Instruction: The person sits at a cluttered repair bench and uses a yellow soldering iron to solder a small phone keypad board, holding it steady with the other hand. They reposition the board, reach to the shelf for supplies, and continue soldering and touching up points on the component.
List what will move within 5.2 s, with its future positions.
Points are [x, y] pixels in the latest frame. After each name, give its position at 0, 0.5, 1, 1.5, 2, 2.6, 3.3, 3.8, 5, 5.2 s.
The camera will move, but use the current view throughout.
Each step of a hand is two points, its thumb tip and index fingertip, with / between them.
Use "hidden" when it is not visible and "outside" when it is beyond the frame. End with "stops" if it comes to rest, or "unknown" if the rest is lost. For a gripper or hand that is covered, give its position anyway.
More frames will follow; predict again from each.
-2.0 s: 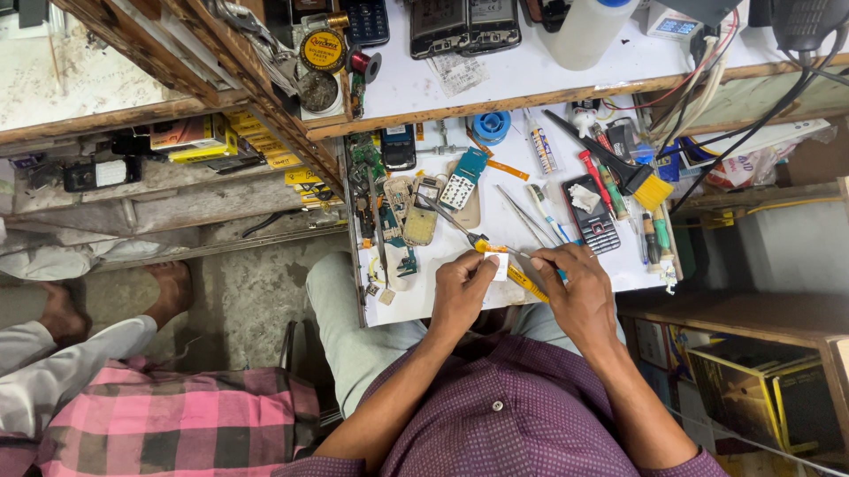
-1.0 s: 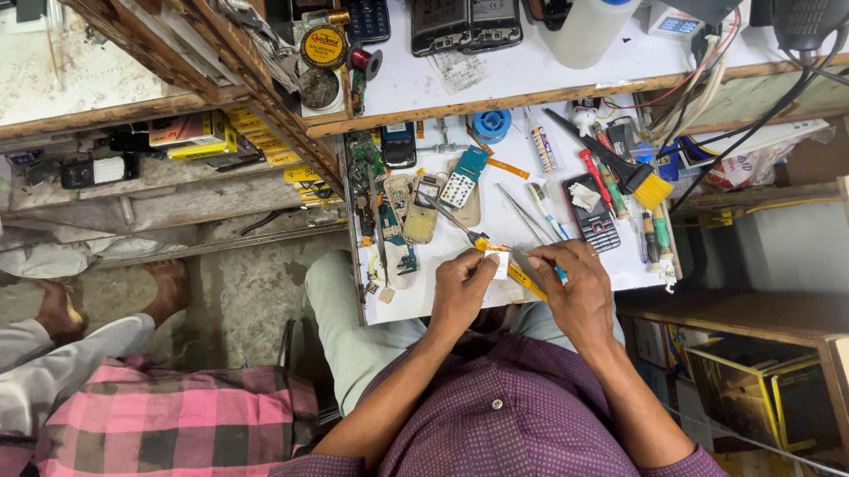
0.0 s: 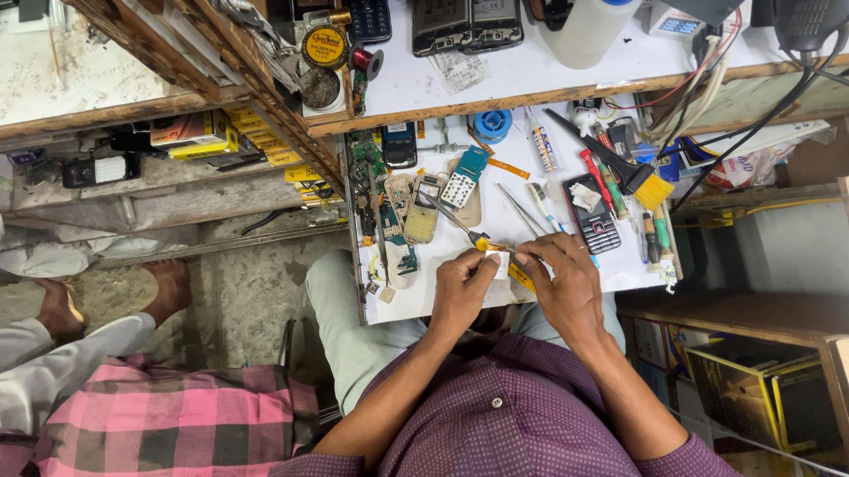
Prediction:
yellow soldering iron: [512, 270] [512, 270] [512, 270] [512, 270] [512, 270] [512, 270] [556, 257] [629, 236] [633, 263] [604, 278]
small phone display with orange ribbon: [497, 262] [498, 266] [497, 265] [497, 267] [500, 267] [498, 264] [531, 250] [509, 252] [476, 280] [478, 280]
thin flux applicator stick: [507, 246] [513, 252] [544, 215] [503, 202] hidden hidden hidden hidden hidden hidden
left hand: [494, 258]/[500, 259] [495, 262]/[499, 267] [495, 263]/[499, 266] [496, 262]/[500, 266] [504, 258]/[501, 258] [498, 258]/[508, 252] [527, 245]/[545, 243] [504, 251]/[519, 250] [481, 293]/[482, 279] [481, 294]/[483, 282]
right hand: [522, 257]/[523, 247] [527, 260]/[530, 250] [557, 227]/[557, 216] [525, 215]/[512, 203] [384, 268]/[377, 248] [488, 352]/[490, 352] [539, 289]/[558, 237] [659, 263]/[659, 237] [617, 266]/[639, 252] [583, 279]/[600, 267]

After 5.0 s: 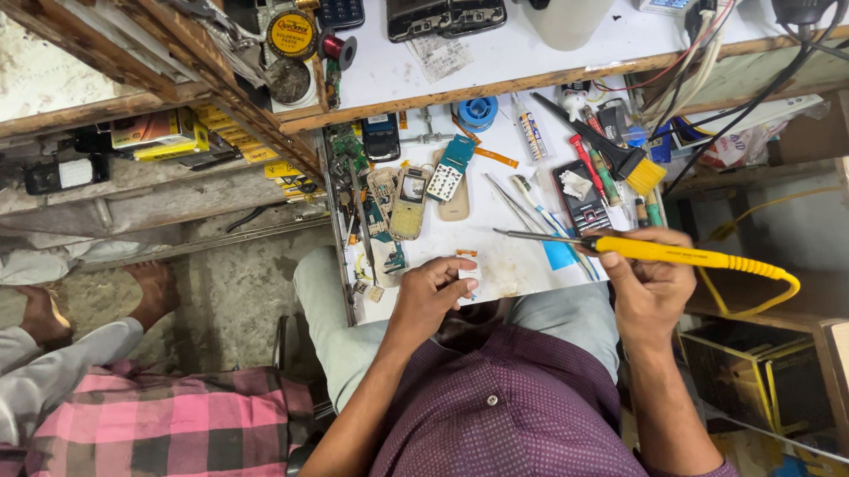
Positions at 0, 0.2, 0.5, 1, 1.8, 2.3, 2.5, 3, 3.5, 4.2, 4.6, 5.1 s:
yellow soldering iron: [626, 248] [597, 265] [575, 280] [565, 280] stops
right hand: [610, 251]/[632, 236] [576, 266]/[593, 254] [550, 278]/[566, 266] [540, 279]/[554, 265] stops

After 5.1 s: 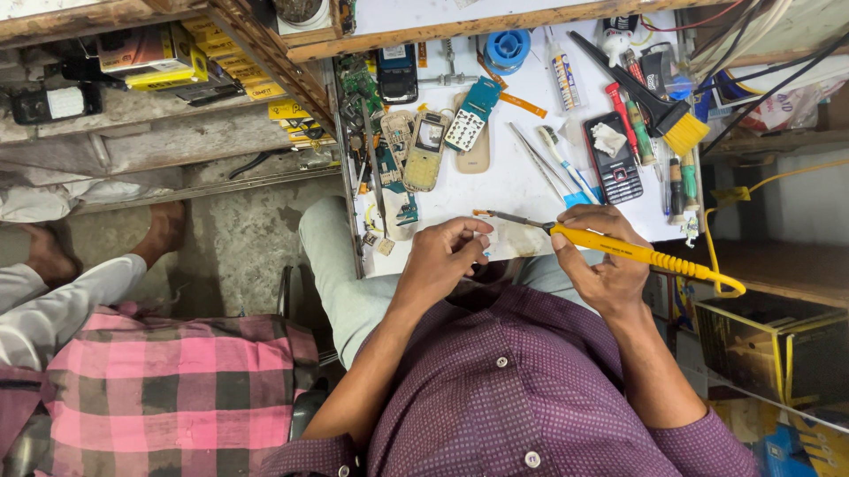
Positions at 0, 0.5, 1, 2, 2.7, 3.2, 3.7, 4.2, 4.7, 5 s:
left hand: [484, 242]/[489, 232] [479, 234]/[471, 220] [481, 235]/[477, 226] stops

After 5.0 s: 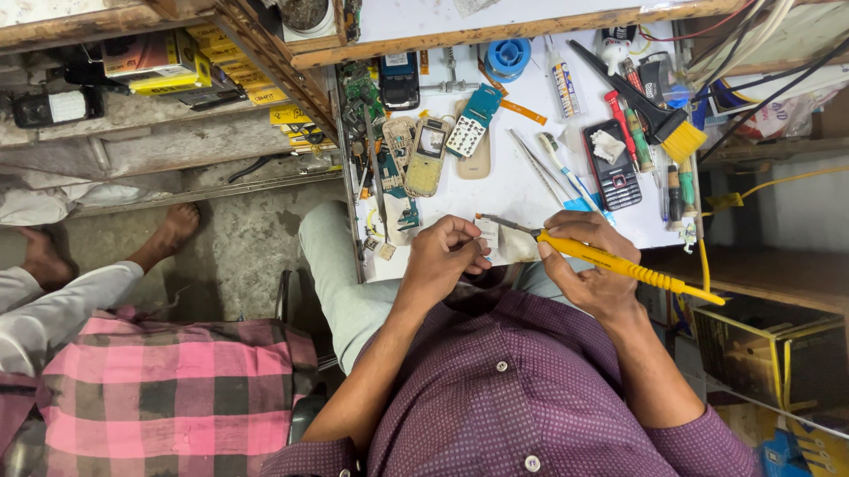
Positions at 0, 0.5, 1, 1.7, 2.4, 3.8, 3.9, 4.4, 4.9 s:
yellow soldering iron: [566, 246] [567, 246] [565, 246] [564, 246] [618, 228] [613, 226] [611, 226] [604, 226] [588, 227]
small phone display with orange ribbon: [487, 233] [487, 233] [487, 233] [487, 233] [487, 231] [545, 231] [543, 231] [532, 242] [528, 241]
left hand: [480, 242]/[477, 237] [479, 242]/[477, 237] [480, 242]/[476, 238] [482, 241]/[478, 239] [481, 242]/[476, 238] [420, 208]/[413, 203] [408, 210]/[390, 179] [513, 245]/[521, 243] [523, 250]/[512, 244]
right hand: [543, 245]/[558, 231] [541, 243]/[556, 229] [540, 244]/[555, 230] [538, 244]/[553, 229] [593, 217]/[618, 209] [554, 239]/[596, 215] [552, 239]/[594, 215] [548, 244]/[585, 216] [537, 244]/[572, 222]

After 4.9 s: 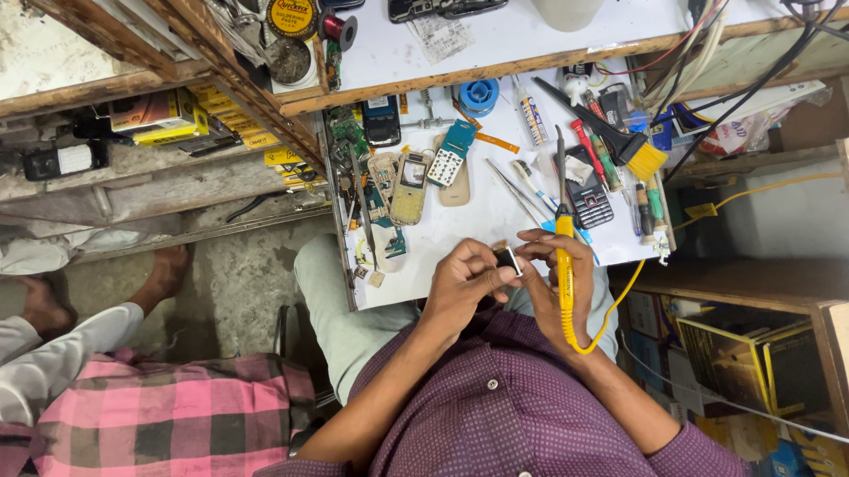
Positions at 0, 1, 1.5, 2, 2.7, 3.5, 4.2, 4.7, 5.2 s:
yellow soldering iron: [564, 244] [606, 254] [576, 269] [568, 267] [565, 266] stops
small phone display with orange ribbon: [509, 260] [472, 261] stops
left hand: [505, 269]/[495, 265] [471, 277]/[470, 257] [472, 283]/[473, 271] stops
right hand: [518, 263]/[548, 240] [601, 252]/[611, 241] [561, 262]/[574, 254] [555, 262]/[567, 253] [554, 260]/[565, 252] [551, 261]/[562, 253] stops

